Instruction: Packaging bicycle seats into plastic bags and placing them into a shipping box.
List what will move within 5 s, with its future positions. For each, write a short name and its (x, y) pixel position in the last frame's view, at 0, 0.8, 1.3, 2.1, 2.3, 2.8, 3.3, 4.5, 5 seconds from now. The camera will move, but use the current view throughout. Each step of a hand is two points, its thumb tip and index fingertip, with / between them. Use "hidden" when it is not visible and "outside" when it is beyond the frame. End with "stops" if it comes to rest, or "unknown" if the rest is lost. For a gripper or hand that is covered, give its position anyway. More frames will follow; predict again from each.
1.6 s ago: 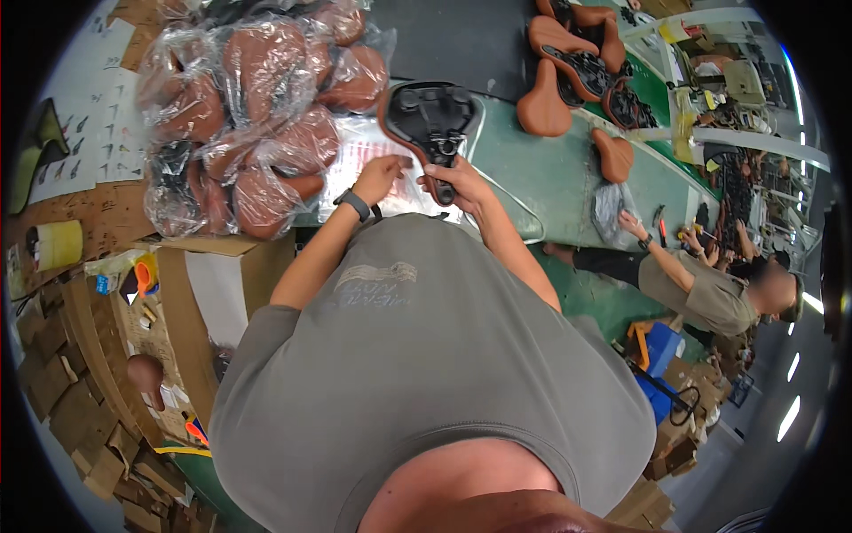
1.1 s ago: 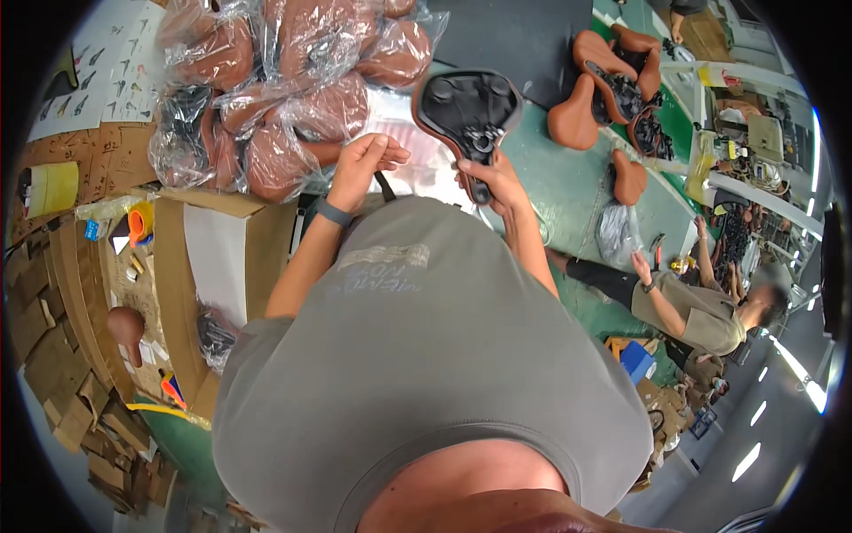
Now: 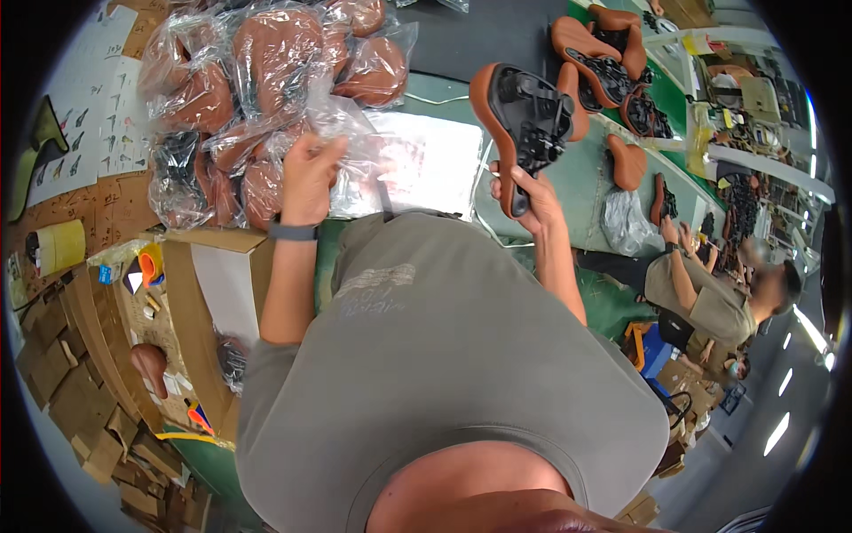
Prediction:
stack of plastic bags with red print: (419, 163) (419, 163) (419, 163) (422, 176) (458, 126) (453, 149) (446, 152) stops
brown bicycle seat: (522, 123) (463, 82) outside outside stops
brown bicycle seat: (574, 107) (574, 107) (564, 109) (534, 202) (534, 204) (543, 211) (543, 209) (491, 73) (409, 18)
brown bicycle seat: hidden hidden hidden hidden hidden hidden hidden (647, 121) (619, 117)
clear plastic bag: (349, 140) (451, 72) outside outside stops
clear plastic bag: hidden hidden hidden hidden hidden hidden hidden (481, 66) (411, 26)
left hand: (333, 140)/(332, 140) (505, 70)/(506, 70) outside (420, 143)/(427, 132) (461, 135)/(477, 119) (454, 200)/(457, 190) (475, 174)/(472, 176) (492, 122)/(488, 113) (488, 160)/(483, 157)
right hand: (513, 168)/(500, 154) (479, 114)/(505, 82) (551, 81)/(579, 79) (531, 228)/(554, 224) (531, 229)/(550, 219) (546, 240)/(568, 230) (555, 233)/(553, 222) (518, 150)/(528, 114) (591, 133)/(616, 135)

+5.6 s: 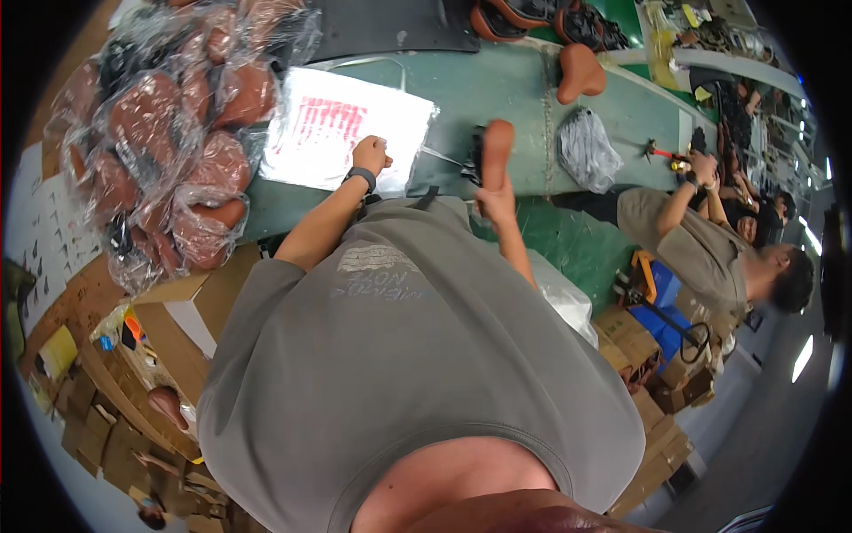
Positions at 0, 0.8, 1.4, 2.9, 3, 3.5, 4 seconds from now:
brown bicycle seat: (493, 156) (417, 99) outside hidden hidden hidden hidden
brown bicycle seat: (580, 72) (580, 72) (580, 72) (494, 177) (494, 178) (429, 134) (415, 83)
clear plastic bag: hidden (344, 158) outside hidden hidden hidden hidden
clear plastic bag: hidden hidden hidden hidden hidden (362, 158) (338, 155)
left hand: (383, 141)/(389, 145) (278, 160)/(290, 152) outside (387, 149)/(384, 148) (398, 157)/(394, 151) (370, 145)/(367, 146) (263, 157)/(271, 157)
right hand: (475, 193)/(492, 169) (428, 138)/(411, 132) (512, 56)/(491, 51) (483, 200)/(483, 201) (482, 201)/(482, 202) (427, 186)/(420, 161) (428, 158)/(407, 131)

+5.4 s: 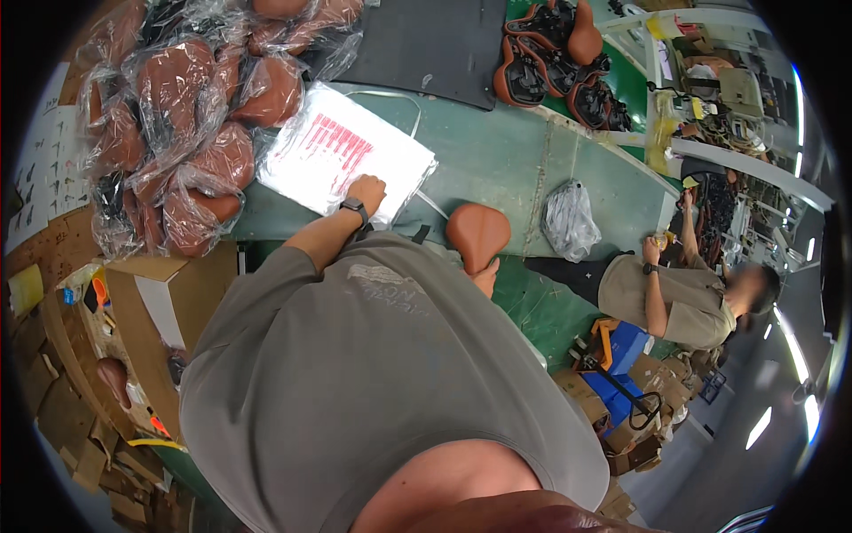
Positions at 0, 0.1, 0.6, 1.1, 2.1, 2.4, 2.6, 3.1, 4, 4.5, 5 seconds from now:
brown bicycle seat: (477, 235) (478, 225) (407, 146) (442, 117) (321, 22) (312, 23) (312, 23) hidden hidden hidden hidden
brown bicycle seat: (519, 77) (519, 77) (519, 77) (519, 77) (519, 77) (522, 75) (496, 154) (439, 203) (410, 136) (413, 120) (174, 40)
clear plastic bag: hidden hidden (348, 176) (313, 142) (276, 19) (307, 34) (307, 34) hidden hidden hidden hidden
clear plastic bag: hidden hidden hidden hidden hidden hidden hidden (370, 170) (328, 180) (408, 112) (166, 39)
left hand: (384, 192)/(379, 188) (383, 191)/(377, 188) (330, 168)/(337, 175) (232, 183)/(238, 173) outside (360, 115)/(360, 111) (399, 189)/(391, 183) (367, 165)/(366, 172) (266, 176)/(277, 174) (371, 213)/(379, 204) (129, 67)/(138, 61)
right hand: (464, 268)/(499, 260) (464, 258)/(503, 247) (405, 208)/(391, 184) (414, 208)/(393, 169) (519, 59)/(528, 66) (557, 83)/(538, 73) (536, 168)/(511, 158) (439, 240)/(472, 217) (407, 183)/(400, 171) (397, 175)/(407, 150) (488, 87)/(485, 85)

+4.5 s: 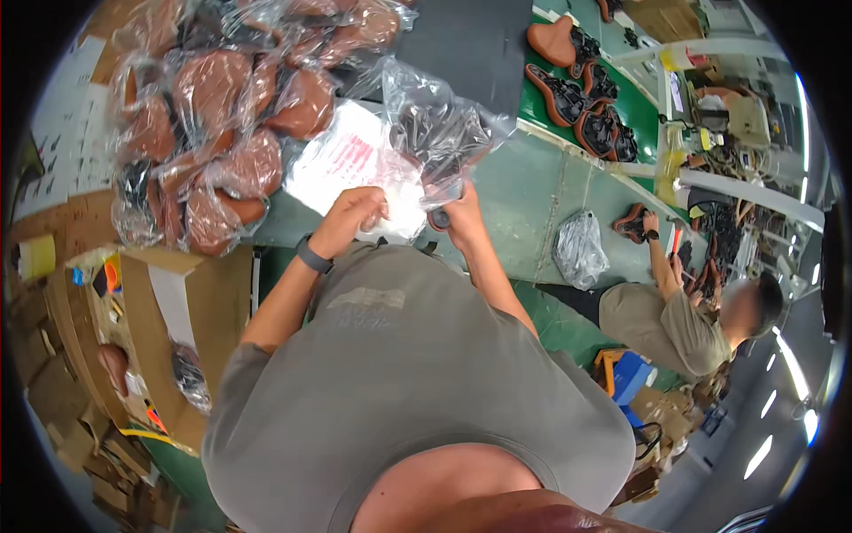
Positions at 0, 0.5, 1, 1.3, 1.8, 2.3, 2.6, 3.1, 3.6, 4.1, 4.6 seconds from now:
brown bicycle seat: (442, 144) (219, 38) (229, 32) (229, 32) (229, 32) (229, 32) (229, 32) (229, 32) (229, 32) hidden hidden
brown bicycle seat: (558, 96) (558, 96) (533, 110) (494, 214) (471, 210) (421, 180) (484, 164) (344, 0) hidden hidden hidden
brown bicycle seat: hidden hidden hidden hidden (504, 114) (504, 114) (504, 114) (504, 114) (512, 172) (491, 282) (447, 191)
clear plastic bag: (439, 136) (210, 36) (226, 32) (226, 32) (226, 32) (226, 32) (226, 32) (226, 32) (226, 32) hidden hidden
clear plastic bag: hidden hidden hidden hidden (392, 192) (388, 213) (375, 187) outside hidden hidden hidden
clear plastic bag: hidden hidden hidden hidden hidden hidden hidden hidden hidden (401, 187) (379, 202)
left hand: (401, 228)/(407, 219) (174, 56)/(183, 52) (396, 206)/(405, 181) (410, 198)/(405, 189) (387, 189)/(379, 192) (392, 231)/(400, 232) (321, 160)/(329, 163) outside (413, 190)/(410, 186) (396, 185)/(397, 189) (388, 206)/(388, 195)
right hand: (424, 195)/(434, 172) (511, 116)/(508, 114) (558, 111)/(543, 116) (521, 251)/(494, 241) (462, 245)/(476, 232) (433, 220)/(422, 214) (459, 241)/(457, 211) (462, 107)/(483, 77) (512, 187)/(533, 181) (499, 294)/(515, 289) (444, 254)/(443, 225)

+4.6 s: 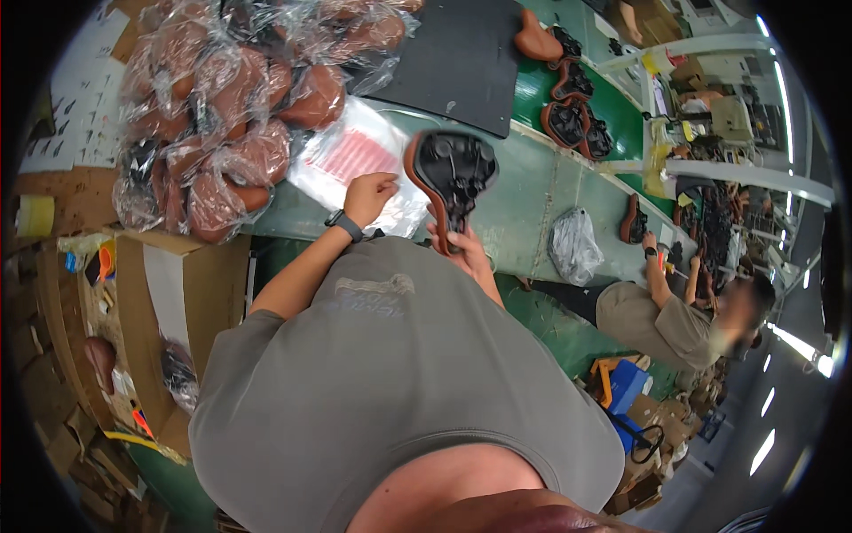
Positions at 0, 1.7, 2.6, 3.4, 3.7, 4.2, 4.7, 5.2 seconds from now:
brown bicycle seat: (566, 124) (518, 167) (484, 222) (448, 154) (518, 164) (474, 82) (454, 51) (435, 24)
brown bicycle seat: hidden hidden (500, 134) (500, 134) (500, 134) (500, 134) (507, 196) (459, 166)
clear plastic bag: hidden hidden (397, 190) (383, 196) (416, 176) (446, 87) (434, 56) (422, 28)
left hand: (395, 188)/(396, 178) (416, 172)/(412, 171) (399, 184)/(400, 188) (404, 169)/(407, 172) (395, 94)/(403, 97) (455, 24)/(451, 25) (420, 203)/(413, 202) (398, 194)/(403, 194)
right hand: (450, 233)/(448, 207) (550, 181)/(537, 164) (477, 254)/(474, 240) (460, 191)/(445, 170) (522, 176)/(508, 166) (509, 130)/(517, 120) (499, 235)/(486, 236) (439, 215)/(438, 202)

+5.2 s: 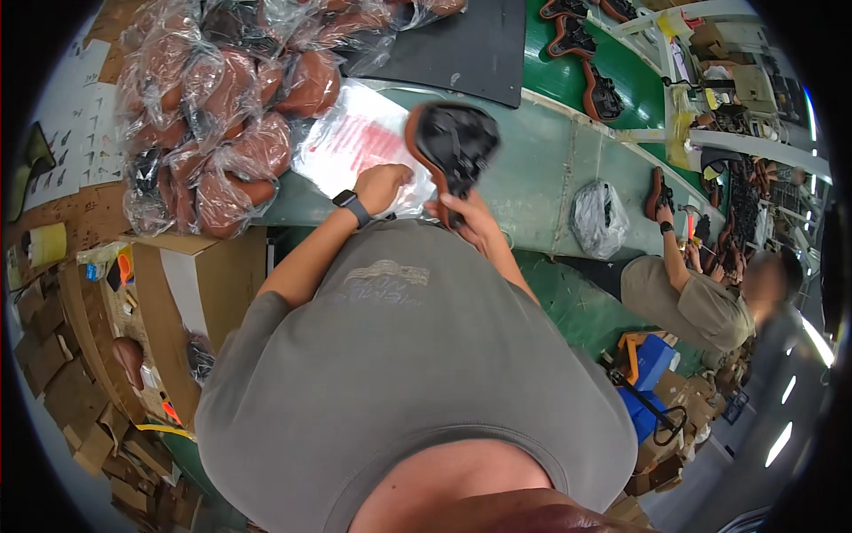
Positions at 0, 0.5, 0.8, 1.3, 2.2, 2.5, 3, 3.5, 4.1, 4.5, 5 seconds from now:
brown bicycle seat: (453, 147) (463, 138) (509, 89) (443, 31) stops
brown bicycle seat: (600, 95) (600, 95) (600, 95) (595, 90) (486, 189) (484, 231) (491, 207) (374, 147) (477, 132) (467, 150) (539, 112)
clear plastic bag: (393, 180) (385, 158) (499, 88) (429, 35) stops
clear plastic bag: hidden hidden hidden hidden hidden hidden (403, 165) (390, 170) (389, 165) (463, 149) (538, 121)
left hand: (400, 177)/(406, 176) (357, 121)/(367, 123) (463, 81)/(465, 80) (422, 155)/(418, 156) (426, 183)/(423, 183) (439, 177)/(437, 176) (410, 168)/(410, 169) (384, 185)/(387, 185) (305, 141)/(319, 131) (467, 213)/(467, 216) (406, 193)/(398, 173)
right hand: (442, 197)/(442, 182) (459, 197)/(470, 161) (510, 132)/(509, 123) (606, 74)/(597, 81) (479, 216)/(509, 207) (499, 250)/(477, 250) (480, 236)/(475, 230) (386, 183)/(386, 170) (463, 180)/(454, 167) (470, 196)/(470, 181) (522, 143)/(547, 124)

